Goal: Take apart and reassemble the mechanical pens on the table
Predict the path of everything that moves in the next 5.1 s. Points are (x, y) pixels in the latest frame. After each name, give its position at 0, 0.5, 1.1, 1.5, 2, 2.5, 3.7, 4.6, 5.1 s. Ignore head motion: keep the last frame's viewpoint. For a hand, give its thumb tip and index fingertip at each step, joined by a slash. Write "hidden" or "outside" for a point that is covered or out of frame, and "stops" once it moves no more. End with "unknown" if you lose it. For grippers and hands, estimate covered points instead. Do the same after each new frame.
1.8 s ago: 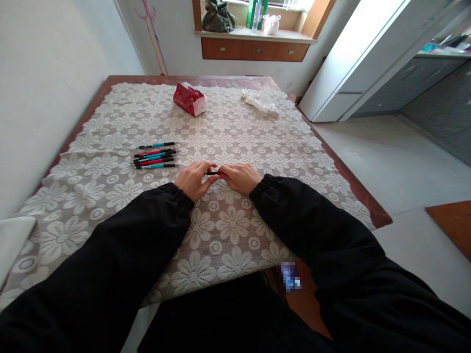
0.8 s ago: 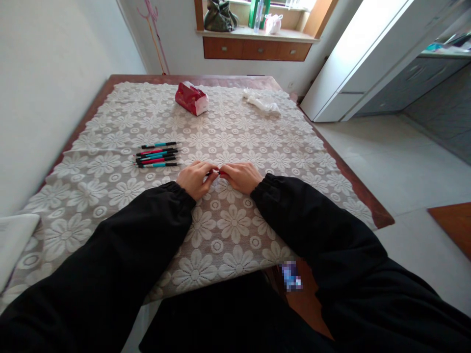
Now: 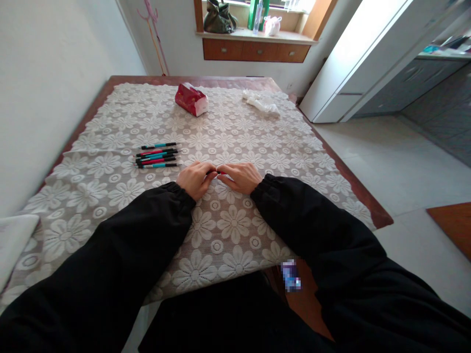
red pen barrel: (222, 174) (225, 171) (224, 171) (224, 174) (225, 171) (228, 169) (227, 173) (237, 164) (231, 165)
right hand: (219, 176)/(217, 173) (221, 172)/(221, 171) (224, 171)/(220, 172) (219, 173)/(222, 174) (222, 171)/(221, 172) (226, 168)/(226, 171) (229, 174)/(226, 175) (240, 167)/(235, 166) (233, 167)/(226, 166)

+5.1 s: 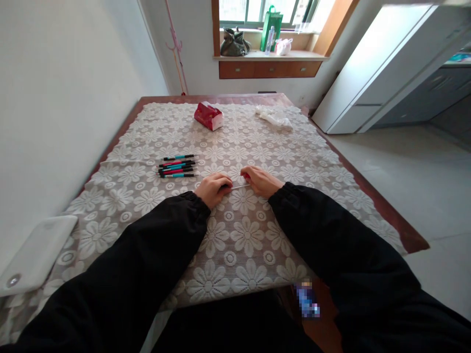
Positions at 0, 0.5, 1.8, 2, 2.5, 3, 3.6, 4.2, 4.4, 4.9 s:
red pen barrel: (245, 176) (242, 180) hidden hidden hidden hidden (263, 171) stops
right hand: (247, 178)/(240, 177) (241, 182)/(238, 184) (248, 179)/(244, 179) (244, 180)/(244, 182) (247, 177)/(247, 178) (244, 181)/(245, 183) (237, 185)/(237, 187) (235, 186)/(235, 184) (235, 186)/(235, 183) (233, 191)/(233, 184)

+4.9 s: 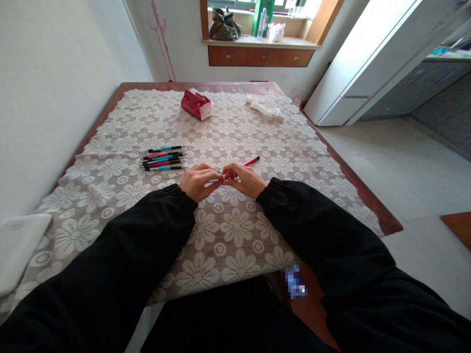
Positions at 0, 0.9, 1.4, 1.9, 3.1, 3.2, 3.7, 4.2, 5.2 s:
red pen barrel: (251, 162) (246, 164) (246, 165) (251, 164) (232, 174) stops
right hand: (222, 182)/(222, 176) (243, 166)/(241, 167) (241, 166)/(238, 165) (247, 165)/(244, 166) (229, 176)/(226, 176) (229, 177)/(224, 177) (225, 180)/(223, 180) (229, 176)/(226, 177) (228, 176)/(226, 176)

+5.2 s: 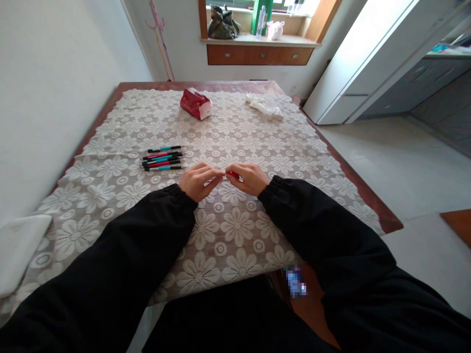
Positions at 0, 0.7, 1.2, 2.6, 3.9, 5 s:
red pen barrel: (233, 175) (231, 177) (235, 172) (248, 167) (238, 164) (227, 165)
thin white pen refill: (227, 179) (227, 179) (227, 179) (227, 177) (218, 161) (210, 160)
left hand: (221, 178)/(223, 176) (222, 179)/(221, 176) (223, 179)/(215, 177) (213, 181)/(217, 177) (209, 168)/(211, 168) (201, 165)/(205, 162)
right hand: (227, 176)/(226, 176) (224, 180)/(223, 177) (229, 172)/(230, 175) (241, 152)/(249, 165) (236, 166)/(232, 162) (227, 168)/(224, 167)

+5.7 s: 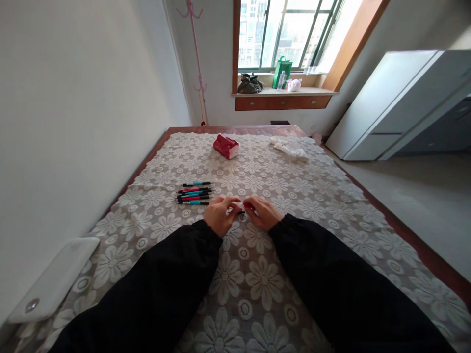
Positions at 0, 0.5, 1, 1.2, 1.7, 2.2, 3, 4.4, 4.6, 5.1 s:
red pen barrel: (248, 206) (247, 207) (253, 209) (252, 210) (257, 209) (258, 208) (255, 210) (258, 208) (255, 210) (251, 211)
left hand: (239, 208)/(240, 202) (239, 210)/(239, 206) (242, 212)/(241, 212) (244, 212)/(242, 213) (243, 217)/(238, 216) (241, 213)/(239, 214) (242, 212)/(239, 214) (238, 211)/(238, 209) (240, 213)/(240, 210) (242, 214)/(244, 211)
right hand: (247, 208)/(244, 208) (244, 211)/(240, 212) (251, 208)/(250, 211) (249, 210)/(248, 213) (254, 207)/(254, 212) (255, 207)/(254, 210) (252, 208)/(252, 212) (254, 207)/(254, 209) (252, 209)/(252, 211) (250, 210)/(246, 209)

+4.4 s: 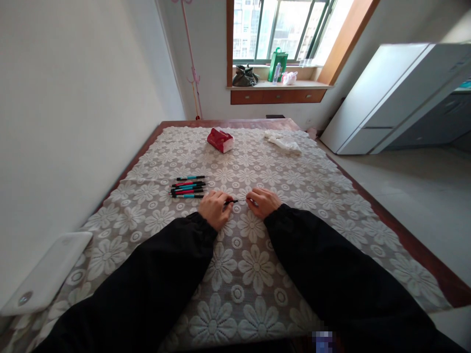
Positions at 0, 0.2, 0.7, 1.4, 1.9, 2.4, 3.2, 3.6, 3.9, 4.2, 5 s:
left hand: (232, 203)/(232, 201) (233, 204)/(234, 202) (235, 206)/(237, 203) (235, 204)/(239, 201) (236, 206)/(240, 203) (238, 206)/(240, 204) (235, 203)/(237, 202) (236, 202)/(237, 202) (233, 199)/(229, 207) (230, 197)/(226, 207) (230, 192)/(221, 210)
right hand: (247, 199)/(247, 201) (245, 200)/(245, 203) (243, 202)/(240, 200) (241, 204)/(241, 202) (241, 205)/(242, 203) (241, 206)/(242, 205) (239, 207)/(243, 204) (240, 204)/(244, 204) (242, 200)/(243, 198) (248, 197)/(249, 194) (254, 197)/(255, 193)

